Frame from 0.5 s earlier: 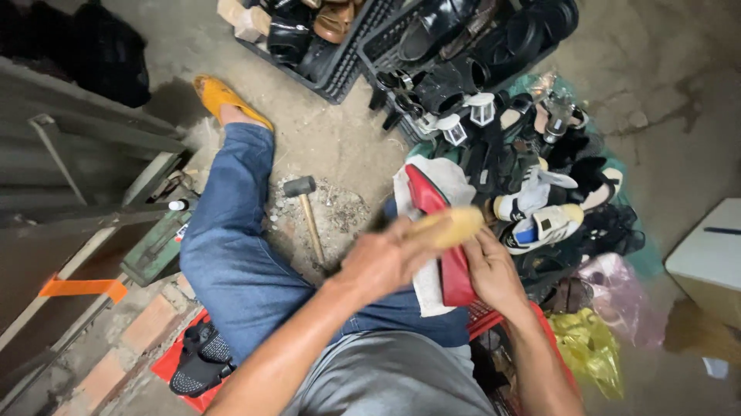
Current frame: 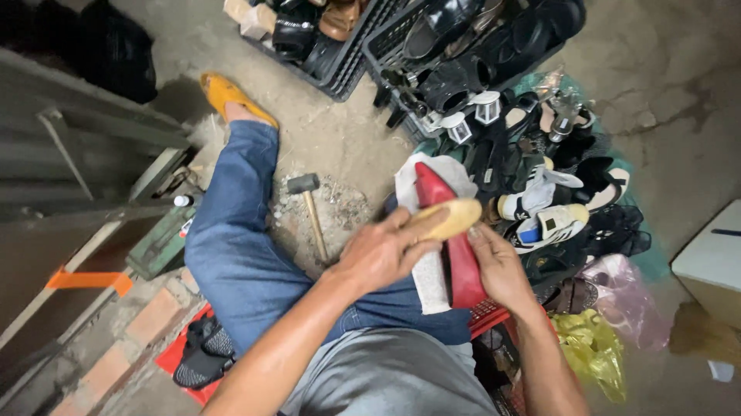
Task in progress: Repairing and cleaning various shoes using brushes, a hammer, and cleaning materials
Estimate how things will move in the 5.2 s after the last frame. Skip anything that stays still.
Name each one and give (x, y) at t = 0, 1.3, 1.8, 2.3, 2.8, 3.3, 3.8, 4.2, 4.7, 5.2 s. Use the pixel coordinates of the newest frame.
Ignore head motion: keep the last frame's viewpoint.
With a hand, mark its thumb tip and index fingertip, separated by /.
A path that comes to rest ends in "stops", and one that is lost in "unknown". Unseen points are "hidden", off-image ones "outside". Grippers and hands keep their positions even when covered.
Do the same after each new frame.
yellow wooden shoe brush: (446, 220) (411, 211) (413, 231) (418, 269) (437, 244) (427, 244) (419, 236) (448, 235) (432, 221) (408, 232)
red pointed flat shoe: (453, 237) (454, 224) (470, 235) (445, 233) (453, 260) (453, 259) (465, 250) (464, 254) (464, 238) (459, 209)
left hand: (427, 236)/(424, 224) (411, 236)/(410, 204) (404, 248)/(406, 217) (404, 287)/(411, 249) (427, 262)/(434, 231) (422, 260)/(429, 228) (428, 258)/(424, 226) (446, 254)/(443, 226) (437, 245)/(433, 204) (407, 256)/(409, 222)
right hand: (469, 234)/(457, 223) (483, 222)/(461, 213) (467, 201)/(412, 212) (473, 236)/(448, 283) (501, 239)/(450, 245) (508, 248)/(450, 255) (456, 258)/(461, 234) (456, 243)/(457, 234) (451, 249)/(444, 244) (453, 261)/(438, 248)

